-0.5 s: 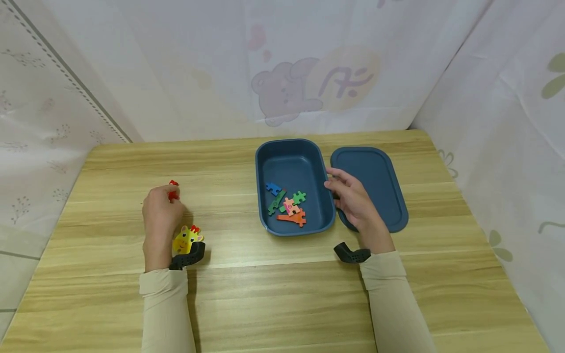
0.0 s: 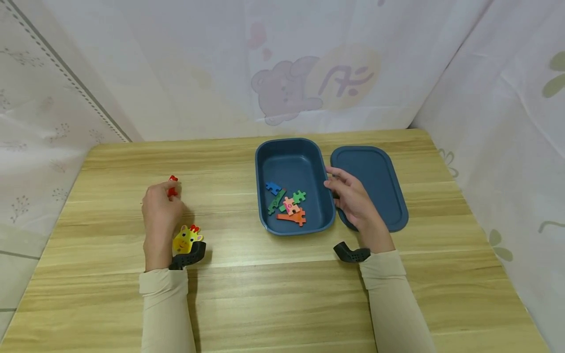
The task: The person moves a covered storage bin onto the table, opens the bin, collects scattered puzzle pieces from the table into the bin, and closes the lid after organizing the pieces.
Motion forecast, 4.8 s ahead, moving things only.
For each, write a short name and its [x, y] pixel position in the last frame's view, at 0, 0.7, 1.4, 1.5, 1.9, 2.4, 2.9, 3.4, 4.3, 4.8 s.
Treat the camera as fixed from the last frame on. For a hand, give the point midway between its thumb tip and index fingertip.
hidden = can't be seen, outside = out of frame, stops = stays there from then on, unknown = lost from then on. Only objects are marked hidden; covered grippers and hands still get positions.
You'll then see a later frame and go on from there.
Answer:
long red puzzle piece: [173, 191] [181, 185] [187, 182] [187, 182] [188, 182] [191, 177] [196, 176] [201, 176] [209, 177] [218, 177]
left hand: [183, 193] [191, 186] [198, 183] [198, 183] [199, 183] [202, 179] [206, 174] [208, 168] [219, 169] [228, 170]

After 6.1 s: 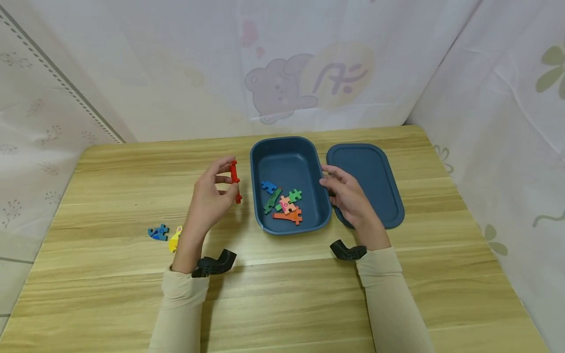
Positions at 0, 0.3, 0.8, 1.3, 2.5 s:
long red puzzle piece: [235, 179] [239, 180] [245, 181] [251, 183] [265, 186]
left hand: [246, 172] [249, 173] [256, 174] [263, 176] [279, 182]

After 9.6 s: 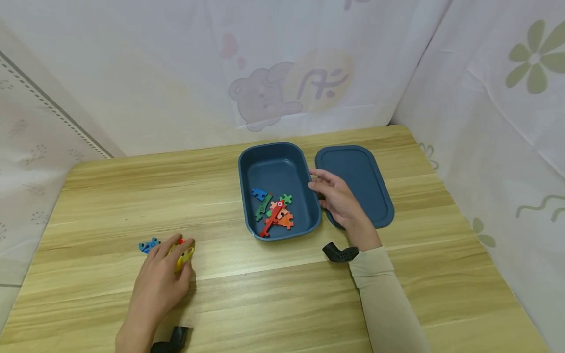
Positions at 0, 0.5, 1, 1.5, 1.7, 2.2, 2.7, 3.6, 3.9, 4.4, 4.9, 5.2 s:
yellow giraffe head puzzle piece: [182, 258] [183, 258] [183, 256] [181, 249] [179, 245] [173, 231] [188, 212] [209, 200] [214, 196] [227, 195] [235, 193] [241, 191]
left hand: [198, 253] [200, 254] [198, 257] [195, 250] [193, 243] [190, 229] [206, 209] [225, 201] [229, 199] [241, 197] [250, 194] [254, 193]

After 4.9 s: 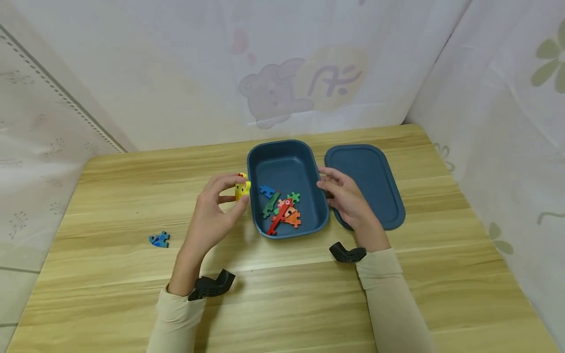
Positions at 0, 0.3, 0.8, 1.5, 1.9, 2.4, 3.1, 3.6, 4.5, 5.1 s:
yellow giraffe head puzzle piece: [242, 190] [247, 188] [255, 189] [264, 193] [269, 196] [270, 204] stops
left hand: [257, 191] [262, 190] [269, 192] [281, 193] [284, 196] [279, 193] [262, 193] [245, 192] [210, 216] [197, 229]

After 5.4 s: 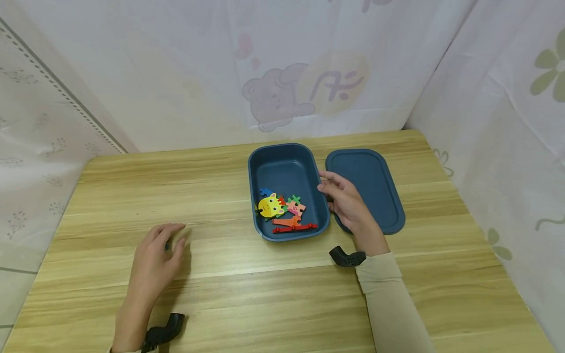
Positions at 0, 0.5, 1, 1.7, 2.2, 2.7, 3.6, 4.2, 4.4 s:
small blue puzzle piece: [161, 241] [161, 241] [164, 244] [162, 242] [160, 237] [167, 234] [172, 221] [178, 208] [181, 203]
left hand: [193, 235] [183, 242] [178, 242] [175, 241] [171, 234] [180, 232] [186, 221] [191, 210] [192, 205]

